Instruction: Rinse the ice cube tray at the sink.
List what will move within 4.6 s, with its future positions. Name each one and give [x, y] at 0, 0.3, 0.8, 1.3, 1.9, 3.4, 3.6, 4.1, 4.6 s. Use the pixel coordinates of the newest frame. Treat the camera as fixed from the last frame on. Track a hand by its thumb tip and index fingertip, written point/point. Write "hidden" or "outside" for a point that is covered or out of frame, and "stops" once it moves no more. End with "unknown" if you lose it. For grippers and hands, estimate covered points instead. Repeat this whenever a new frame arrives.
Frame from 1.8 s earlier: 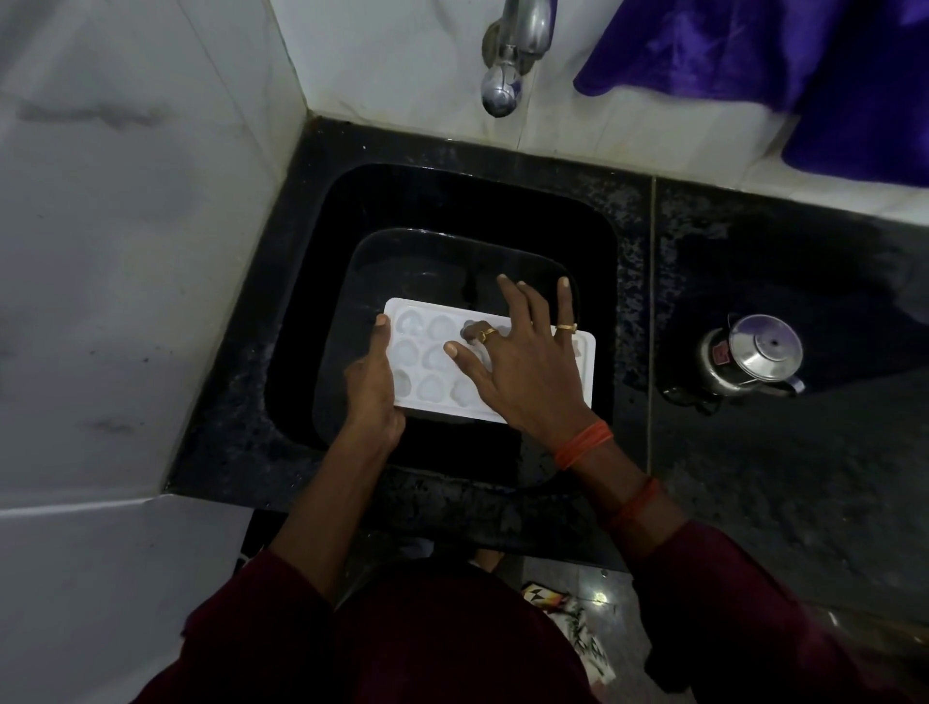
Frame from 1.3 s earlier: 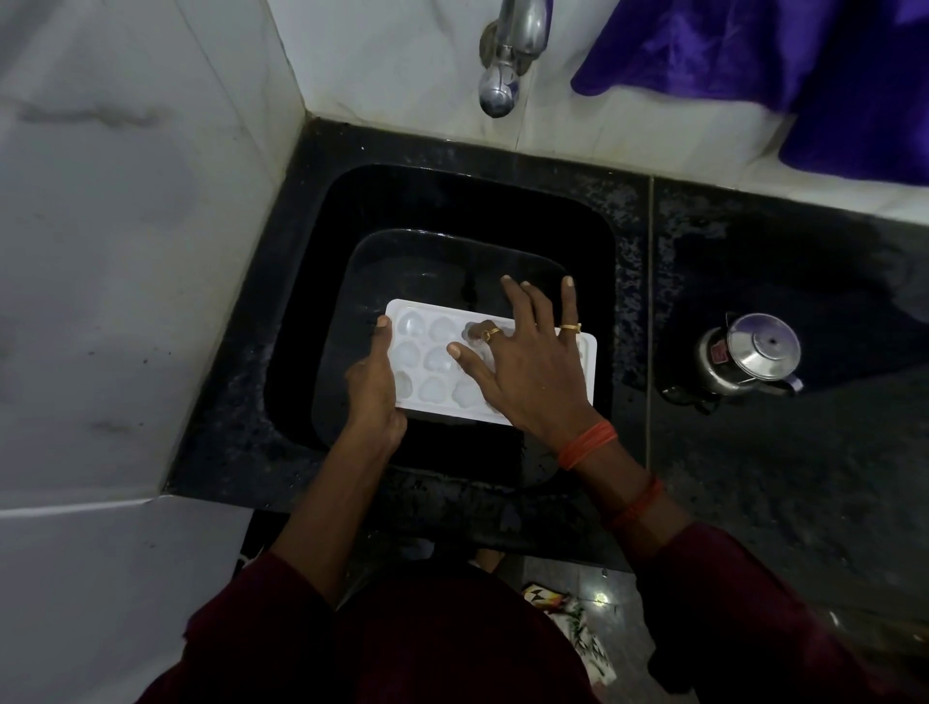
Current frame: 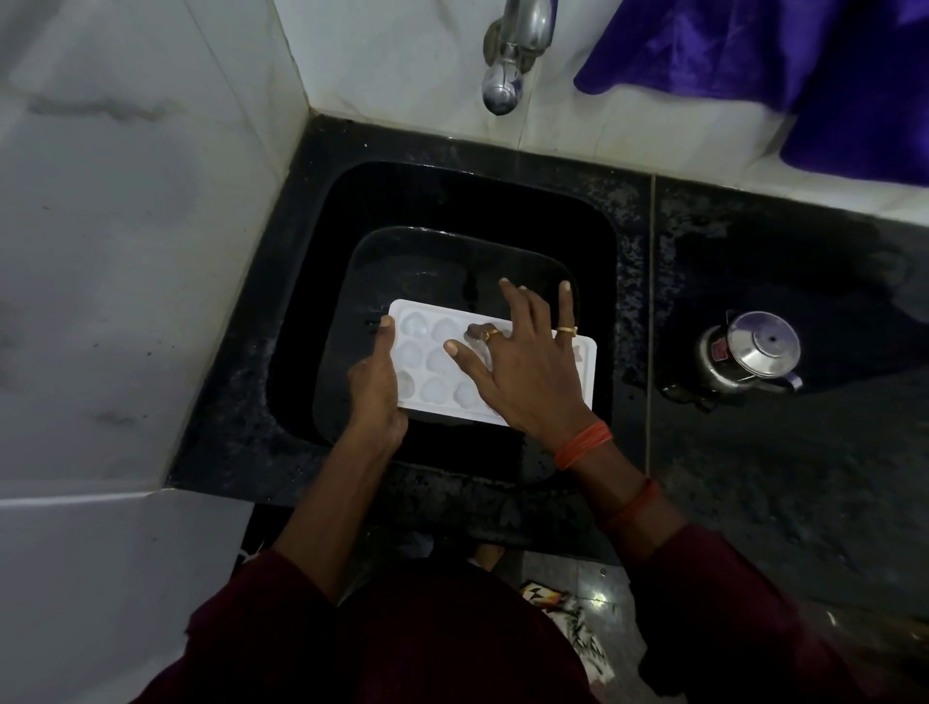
right hand: [454, 337]/[478, 330] [456, 336]/[479, 328] [463, 352]/[488, 334] [465, 357]/[489, 332] [473, 350]/[498, 330] [441, 343]/[475, 327] [434, 346]/[462, 325] [454, 342]/[475, 323] [432, 370]/[451, 354]

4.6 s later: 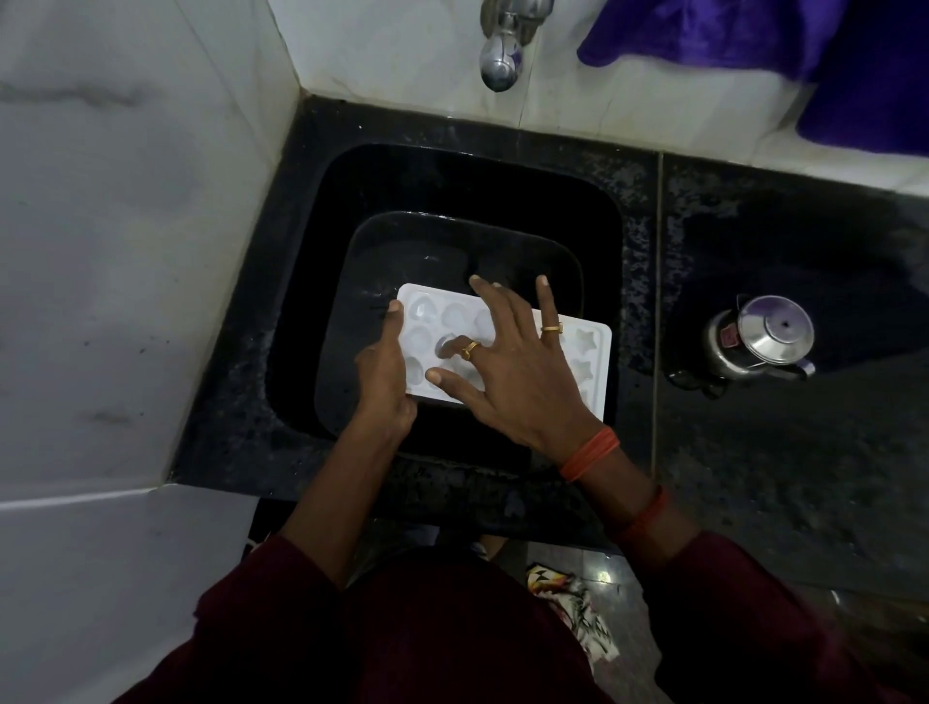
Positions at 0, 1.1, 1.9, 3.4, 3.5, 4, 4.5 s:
right hand: [431, 364]/[451, 345] [416, 370]/[442, 351] [412, 398]/[442, 375] [422, 410]/[447, 387] [426, 402]/[457, 386] [406, 403]/[432, 375] [407, 380]/[449, 375]

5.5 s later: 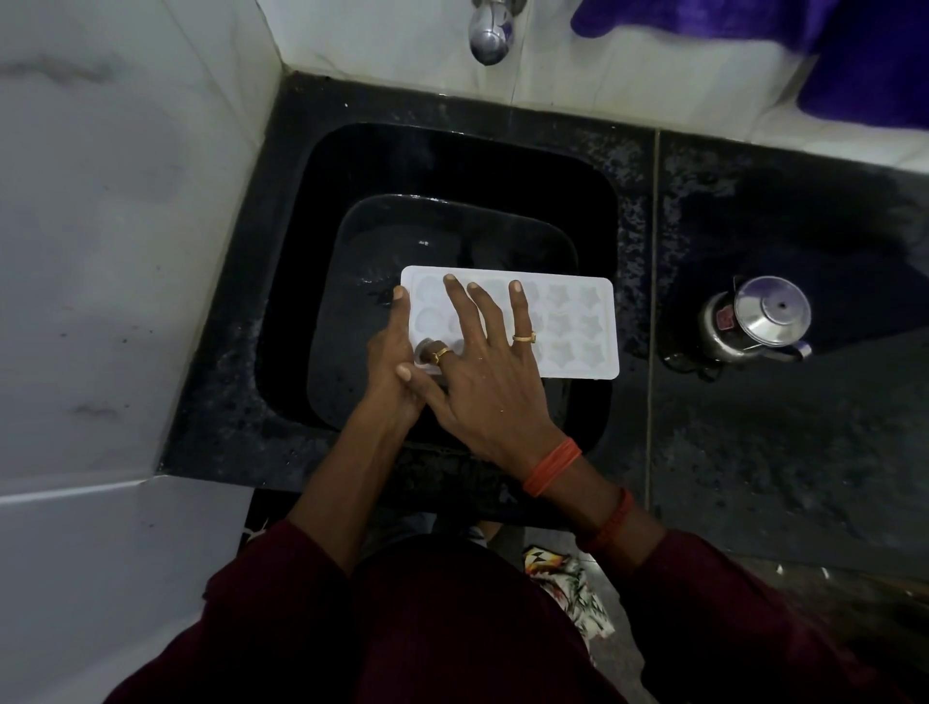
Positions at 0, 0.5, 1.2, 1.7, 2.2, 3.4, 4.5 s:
right hand: [403, 360]/[436, 349] [418, 335]/[439, 321] [408, 335]/[430, 318] [404, 326]/[428, 318] [401, 333]/[426, 321] [405, 307]/[435, 291] [401, 306]/[430, 296]

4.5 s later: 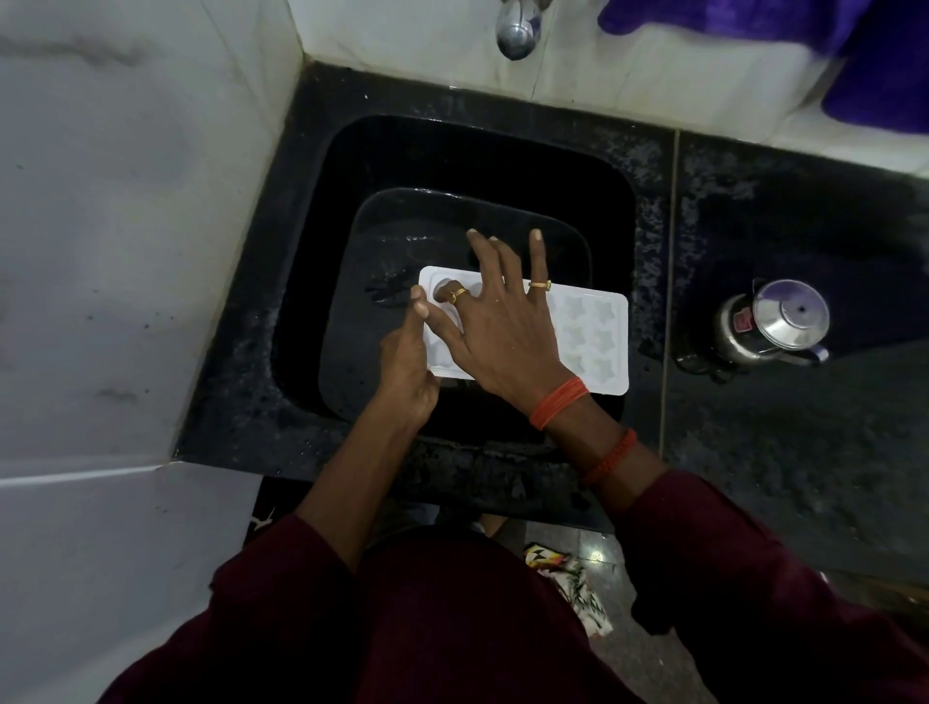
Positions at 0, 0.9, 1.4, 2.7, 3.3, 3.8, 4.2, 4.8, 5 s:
white ice cube tray: [523, 329] [501, 326] [475, 328] [483, 317] [470, 246] [489, 217] stops
left hand: [423, 288]/[451, 311] [402, 289]/[432, 306] [375, 293]/[406, 305] [409, 292]/[423, 308] [379, 213]/[402, 223] [393, 180]/[412, 191] stops
right hand: [424, 299]/[450, 290] [528, 292]/[535, 273] [589, 319]/[589, 304] [565, 321]/[541, 325] [553, 133]/[561, 141] [520, 24]/[515, 48] [522, 18]/[515, 46] [508, 20]/[519, 56] [510, 24]/[523, 53]

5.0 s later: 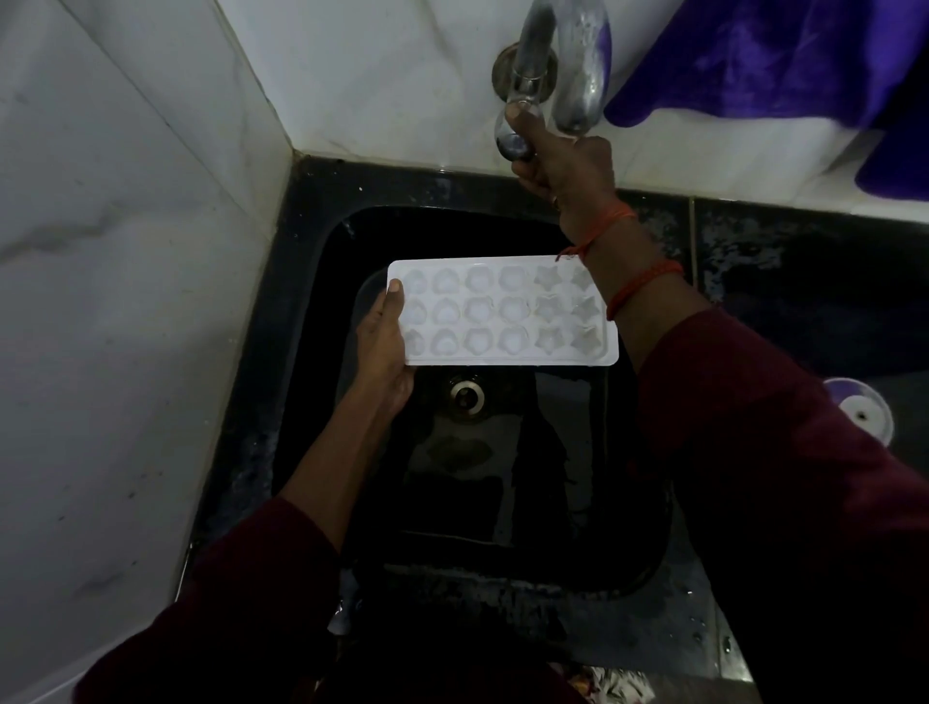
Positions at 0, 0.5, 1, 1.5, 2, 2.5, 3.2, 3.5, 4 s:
white ice cube tray: [502, 312] [509, 301] [543, 288] [532, 290] [442, 315] [397, 321] [398, 323] [417, 317] [475, 334]
left hand: [400, 286]/[418, 289] [410, 278]/[427, 279] [438, 277]/[456, 280] [427, 278]/[446, 281] [370, 276]/[378, 272] [381, 307]/[372, 282] [416, 350]/[419, 319] [431, 357]/[439, 325] [484, 384]/[503, 359]
right hand: [510, 127]/[525, 150] [507, 158]/[517, 164] [451, 320]/[451, 271] [569, 291]/[588, 241] [539, 160]/[526, 188] [526, 138]/[503, 150] [537, 206]/[501, 217] [509, 327]/[497, 338] [547, 412]/[545, 396]

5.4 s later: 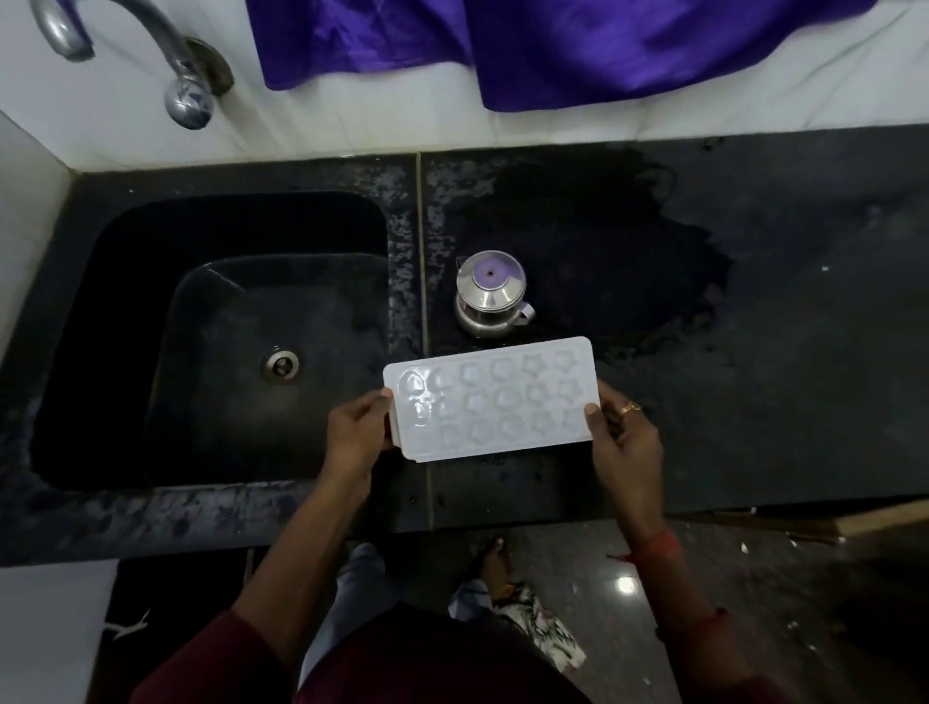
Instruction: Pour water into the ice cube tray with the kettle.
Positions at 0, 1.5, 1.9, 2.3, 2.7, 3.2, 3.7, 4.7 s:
white ice cube tray: [493, 399] [512, 395] stops
small steel kettle: [491, 295] [491, 292] [569, 293] [653, 367] [648, 377] stops
left hand: [387, 393]/[402, 395] [405, 380]/[404, 367] [413, 382]/[409, 365] [413, 386]/[413, 367] [413, 388]/[411, 368] stops
right hand: [590, 408]/[591, 382] [522, 295]/[522, 320] [615, 304]/[607, 328] [705, 379]/[697, 394] [691, 377]/[697, 398] [684, 366]/[693, 387] [684, 363]/[697, 381] [670, 359]/[690, 374]

